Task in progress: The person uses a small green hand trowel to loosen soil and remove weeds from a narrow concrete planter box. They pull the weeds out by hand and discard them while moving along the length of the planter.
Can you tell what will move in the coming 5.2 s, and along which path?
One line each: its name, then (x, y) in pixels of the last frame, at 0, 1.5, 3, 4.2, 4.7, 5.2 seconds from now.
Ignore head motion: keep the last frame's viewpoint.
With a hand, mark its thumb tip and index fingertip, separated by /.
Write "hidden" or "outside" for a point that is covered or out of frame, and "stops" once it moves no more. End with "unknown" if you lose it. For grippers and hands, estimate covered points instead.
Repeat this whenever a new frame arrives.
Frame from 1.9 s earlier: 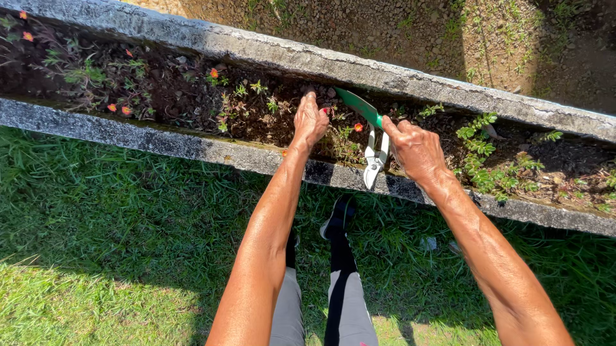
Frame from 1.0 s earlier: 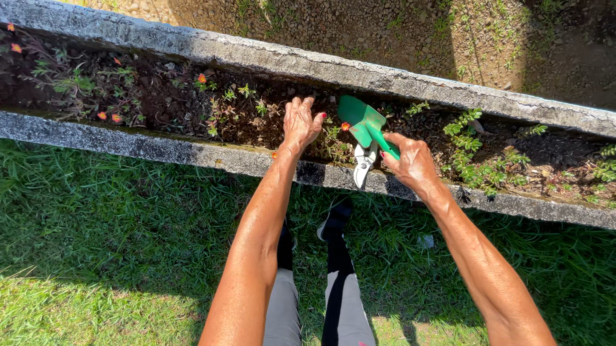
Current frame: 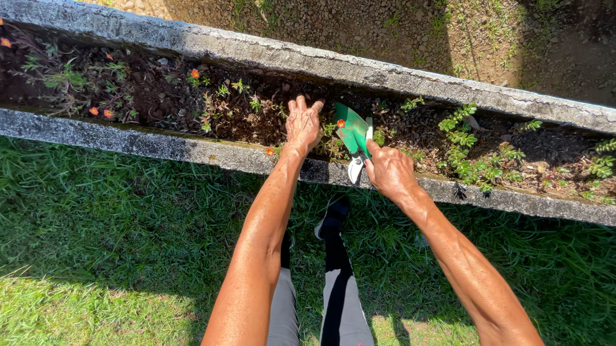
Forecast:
green hand trowel: (355, 133) (373, 135) (330, 157) (403, 156) (411, 144) (459, 156)
white-handled pruning shears: (357, 161) (357, 161) (357, 161) (362, 149) (392, 172) (457, 194)
left hand: (311, 113)/(319, 105) (326, 142)/(332, 140) (298, 127)/(308, 116) (367, 151)/(356, 141) (374, 153)/(364, 139) (431, 183)/(428, 171)
right hand: (367, 161)/(370, 143) (399, 157)/(393, 133) (355, 160)/(345, 152) (429, 178)/(426, 158) (436, 176)/(433, 154) (482, 186)/(482, 165)

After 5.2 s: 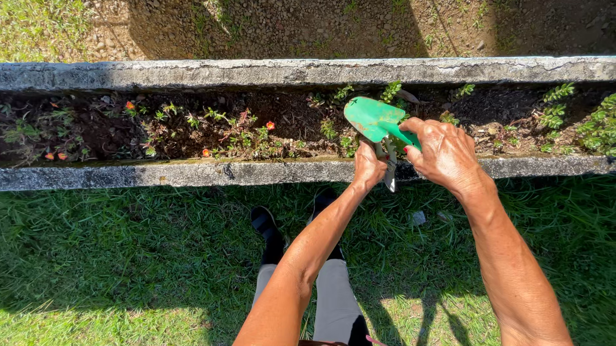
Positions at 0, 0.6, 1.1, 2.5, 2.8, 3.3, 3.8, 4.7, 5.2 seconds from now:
green hand trowel: (381, 123) (340, 133) (320, 126) (326, 128) (335, 127) (323, 129) (349, 136) (379, 143) (361, 140)
left hand: (384, 156)/(380, 144) (280, 108)/(287, 114) (282, 132)/(282, 122) (286, 124)/(289, 119) (282, 124)/(287, 117) (277, 125)/(281, 126) (285, 117)/(292, 114) (310, 127)/(303, 111) (321, 135)/(311, 123)
right hand: (408, 149)/(406, 127) (368, 157)/(368, 142) (356, 141)/(336, 128) (361, 140)/(347, 130) (366, 139)/(364, 124) (363, 135)/(352, 124) (374, 136)/(375, 132) (407, 156)/(410, 141) (378, 157)/(381, 146)

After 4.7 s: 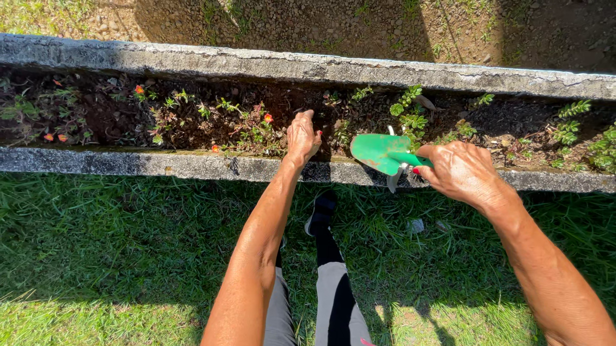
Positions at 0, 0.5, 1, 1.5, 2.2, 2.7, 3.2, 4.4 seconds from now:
green hand trowel: (389, 155) (369, 149) (374, 151) (401, 117) (389, 116) (405, 125) (383, 130) (376, 135)
left hand: (316, 132)/(310, 115) (326, 140)/(317, 127) (326, 134)/(322, 123) (324, 122)/(321, 112) (325, 126)/(323, 99) (338, 135)/(325, 102) (342, 132)/(313, 109) (305, 123)/(298, 111)
right hand: (417, 169)/(420, 155) (386, 167)/(389, 156) (397, 177)/(401, 160) (432, 148)/(432, 131) (422, 136)/(412, 123) (435, 150)/(437, 141) (401, 159)/(406, 147) (419, 159)/(411, 140)

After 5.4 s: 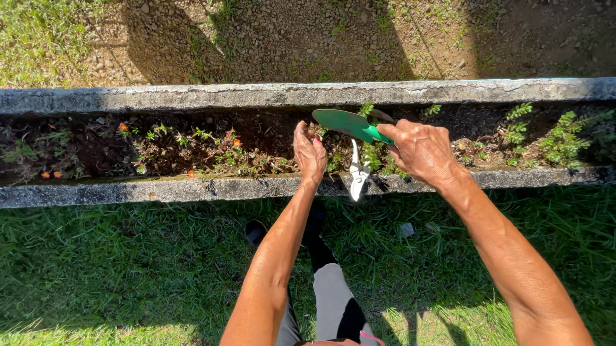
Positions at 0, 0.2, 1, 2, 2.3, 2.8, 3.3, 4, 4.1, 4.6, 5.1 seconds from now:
green hand trowel: (354, 126) (374, 138) (392, 161) (537, 144) (527, 137) (456, 144) (429, 122) (422, 131) (428, 123) (412, 126) (436, 132)
white-handled pruning shears: (359, 171) (359, 171) (376, 164) (511, 161) (501, 170) (502, 142) stops
left hand: (310, 138)/(302, 120) (345, 149)/(341, 141) (356, 151)/(351, 144) (495, 147)/(474, 140) (485, 146)/(471, 143) (376, 136)/(374, 130) (341, 140)/(335, 118) (346, 141)/(345, 120) (345, 140)/(340, 118) (352, 140)/(345, 115) (352, 143)/(340, 127)
right hand: (391, 149)/(379, 129) (404, 163)/(402, 150) (407, 198)/(414, 180) (546, 182)/(550, 159) (539, 172)/(540, 152) (481, 166)/(477, 152) (455, 142)/(453, 126) (466, 142)/(454, 130) (468, 138)/(460, 126) (450, 137)/(437, 125) (463, 144)/(461, 134)

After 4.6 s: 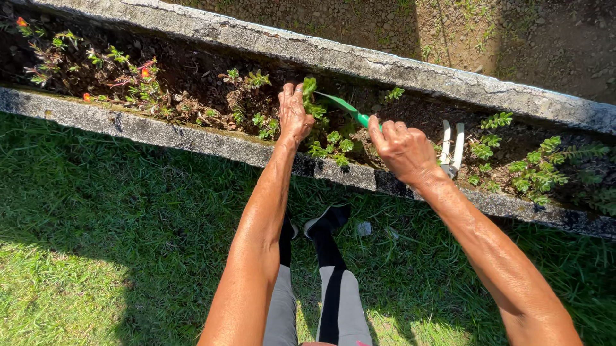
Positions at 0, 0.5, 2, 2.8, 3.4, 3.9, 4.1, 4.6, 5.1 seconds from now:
green hand trowel: (350, 111) (376, 125) (337, 111) (310, 132) (299, 116) (313, 136) (321, 132) (322, 144) (361, 134)
left hand: (301, 117)/(300, 87) (301, 120)/(292, 98) (280, 132)/(277, 116) (286, 134)/(274, 108) (283, 106)/(278, 89) (269, 124)/(263, 123) (284, 133)/(276, 132) (282, 133)/(270, 120) (314, 136)/(316, 141)
right hand: (387, 134)/(376, 117) (399, 145)/(403, 135) (379, 151)/(372, 122) (330, 154)/(327, 137) (332, 153)/(319, 127) (334, 137)/(329, 130) (340, 129)/(337, 127) (343, 148)/(338, 142) (385, 144)/(385, 130)

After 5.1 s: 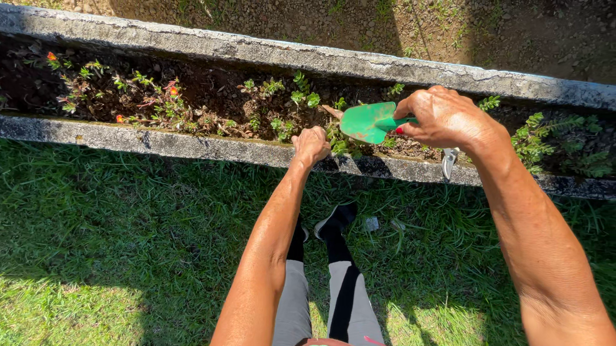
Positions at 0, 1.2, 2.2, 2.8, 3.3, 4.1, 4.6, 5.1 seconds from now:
green hand trowel: (375, 122) (376, 126) (447, 131) (424, 137) (434, 141) (439, 146) (439, 131) (448, 134)
left hand: (320, 135)/(322, 140) (318, 132)/(310, 118) (364, 108)/(371, 102) (368, 121)/(362, 105) (400, 130)/(387, 106) (385, 127)/(361, 103) (362, 120)/(355, 101) (361, 117)/(356, 102)
right hand: (399, 128)/(396, 116) (400, 143)/(397, 131) (473, 159)/(475, 144) (440, 167)/(441, 152) (450, 178)/(453, 156) (458, 180)/(458, 159) (455, 162)/(458, 145) (467, 172)/(469, 151)

